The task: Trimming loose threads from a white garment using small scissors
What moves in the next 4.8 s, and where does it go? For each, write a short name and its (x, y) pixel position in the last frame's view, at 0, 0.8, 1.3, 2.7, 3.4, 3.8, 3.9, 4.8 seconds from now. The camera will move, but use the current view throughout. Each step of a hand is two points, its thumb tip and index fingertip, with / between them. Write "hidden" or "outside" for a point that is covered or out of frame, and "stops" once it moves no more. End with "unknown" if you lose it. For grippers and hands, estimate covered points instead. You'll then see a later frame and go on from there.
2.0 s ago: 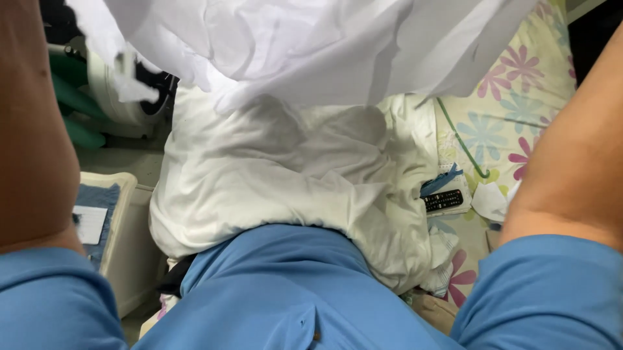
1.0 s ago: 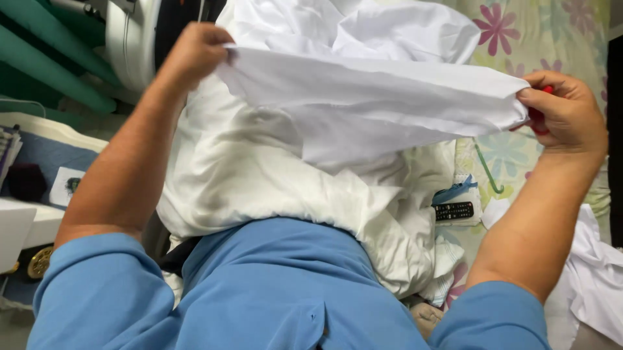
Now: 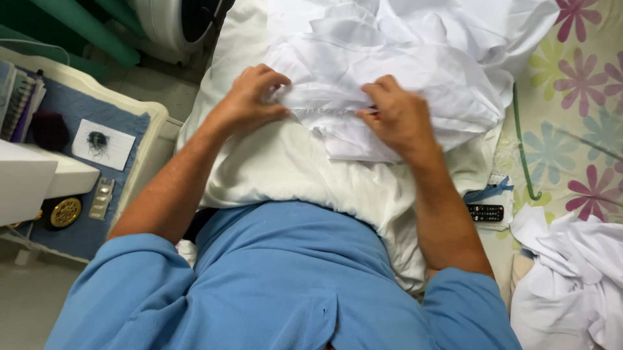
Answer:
small red scissors: (376, 110) (389, 115) (360, 122) (397, 129) (357, 138) (352, 137) (352, 136) (344, 136)
left hand: (287, 112)/(291, 86) (282, 118)/(278, 114) (315, 126)/(323, 107) (328, 137)/(326, 133) (310, 130)/(311, 122) (312, 143)/(301, 115) (309, 139)/(295, 115) (313, 142)/(312, 132)
right hand: (360, 113)/(369, 91) (345, 111)/(343, 116) (346, 115)/(345, 113) (365, 132)/(363, 135) (327, 142)/(325, 133) (323, 134)/(316, 138) (324, 133)/(317, 138) (319, 131)/(317, 142)

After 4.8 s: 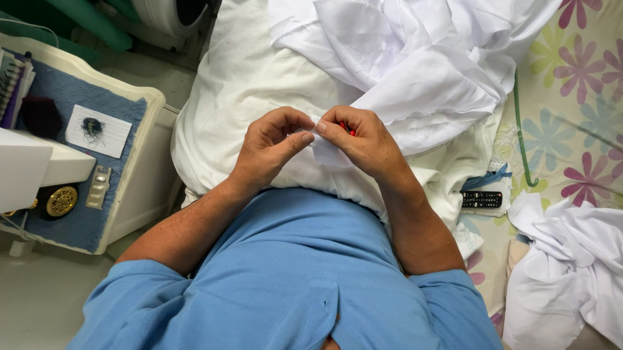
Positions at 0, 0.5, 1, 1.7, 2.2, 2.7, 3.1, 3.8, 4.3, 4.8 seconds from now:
small red scissors: (346, 128) (356, 129) (351, 151) (335, 147) (333, 146) (332, 144) (335, 138) (333, 134) (338, 141) (337, 142)
left hand: (313, 135)/(311, 124) (316, 139)/(316, 118) (317, 138)/(317, 113) (316, 135)/(315, 111) (317, 136)/(315, 111) (316, 135)/(314, 112) (318, 130)/(315, 107) (321, 129)/(318, 101) (322, 132)/(322, 105) (325, 135)/(323, 110)
right hand: (319, 124)/(317, 135) (326, 124)/(323, 134) (332, 157)/(333, 137) (321, 151)/(321, 138) (320, 150)/(321, 138) (321, 149)/(323, 135) (322, 146)/(328, 123) (332, 140)/(334, 98) (331, 151)/(341, 101) (330, 151)/(339, 104)

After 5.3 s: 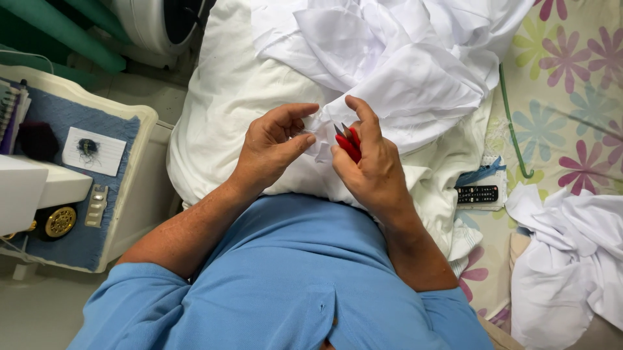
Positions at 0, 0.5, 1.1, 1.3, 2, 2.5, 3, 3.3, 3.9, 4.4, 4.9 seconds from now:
small red scissors: (348, 144) (335, 150) stops
right hand: (335, 152)/(345, 100) (327, 155)/(327, 135) (325, 149)/(327, 132) (326, 155)/(324, 135) (327, 158)/(325, 133) (327, 155)/(323, 134) (323, 153)/(325, 134) (324, 159)/(324, 137) (325, 158)/(327, 137) (330, 154)/(329, 136) (323, 156)/(327, 136)

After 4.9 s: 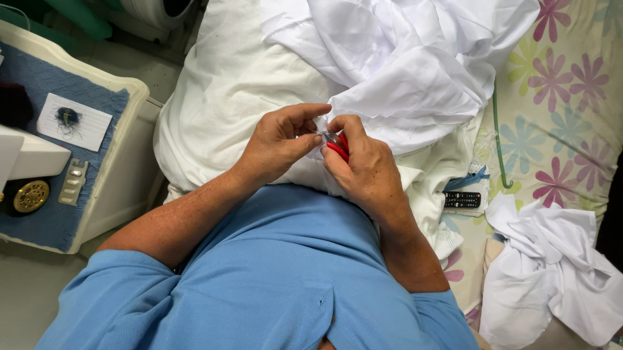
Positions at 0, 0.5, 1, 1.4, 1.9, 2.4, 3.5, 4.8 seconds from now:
small red scissors: (337, 146) (336, 149) (336, 150) (336, 151) (335, 150) (335, 149) (357, 161) (355, 144)
left hand: (319, 140)/(326, 106) (317, 127)/(323, 101) (315, 128)/(318, 103) (314, 127)/(318, 101) (312, 127)/(316, 103) (311, 127)/(317, 103) (310, 134)/(323, 118) (318, 143)/(309, 146)
right hand: (326, 150)/(332, 130) (326, 150)/(329, 131) (325, 150)/(327, 135) (325, 152)/(325, 135) (325, 152)/(325, 135) (325, 154)/(324, 138) (339, 145)/(340, 148) (341, 135)/(341, 140)

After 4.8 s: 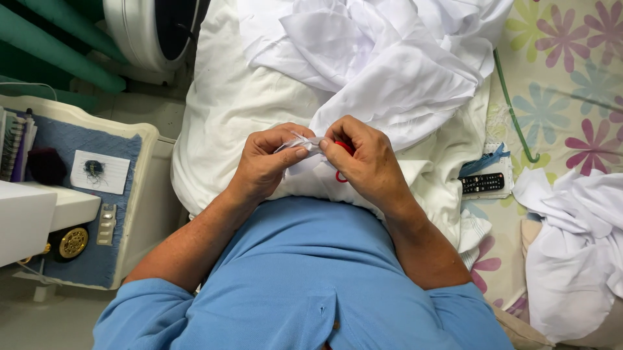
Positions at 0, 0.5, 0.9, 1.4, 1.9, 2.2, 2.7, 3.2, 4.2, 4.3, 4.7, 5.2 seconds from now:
small red scissors: (342, 150) (333, 158) (330, 159) (329, 162) (324, 161) (324, 160) (327, 160) (327, 161) (325, 161) (324, 160) (319, 157) (347, 160)
right hand: (326, 143)/(327, 148) (323, 158)/(326, 141) (319, 160)/(318, 146) (317, 161)/(317, 149) (316, 159)/(314, 146) (316, 158)/(313, 146) (316, 157)/(315, 146) (317, 159)/(316, 148) (317, 158)/(315, 147) (319, 158)/(315, 146) (320, 155)/(315, 134) (321, 156)/(323, 140)

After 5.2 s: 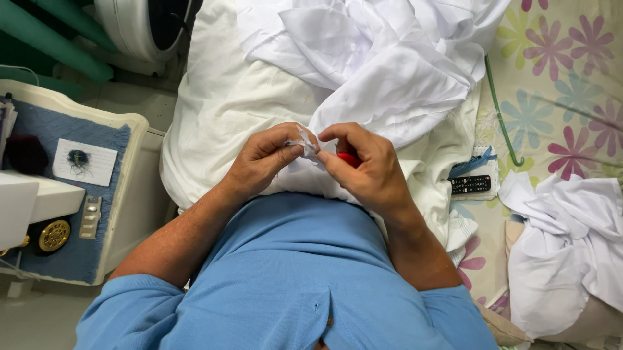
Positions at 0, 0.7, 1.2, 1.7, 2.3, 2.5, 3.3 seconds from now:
white garment: (380, 68) (384, 65) (387, 67) (385, 65) (381, 58) (385, 56) (386, 35)
small red scissors: (347, 157) (347, 143) (350, 133) (340, 123) (339, 124) (352, 118) (378, 107)
left hand: (307, 145)/(306, 158) (282, 126)/(285, 134) (273, 117)/(273, 106) (236, 113)/(245, 113) (301, 123)/(314, 97) (298, 100)/(300, 100) (298, 107)/(296, 97)
right hand: (321, 153)/(323, 137) (333, 113)/(331, 118) (329, 134)/(328, 104) (323, 123)/(320, 120) (319, 128)/(330, 125) (329, 119)/(336, 117) (359, 106)/(354, 100)

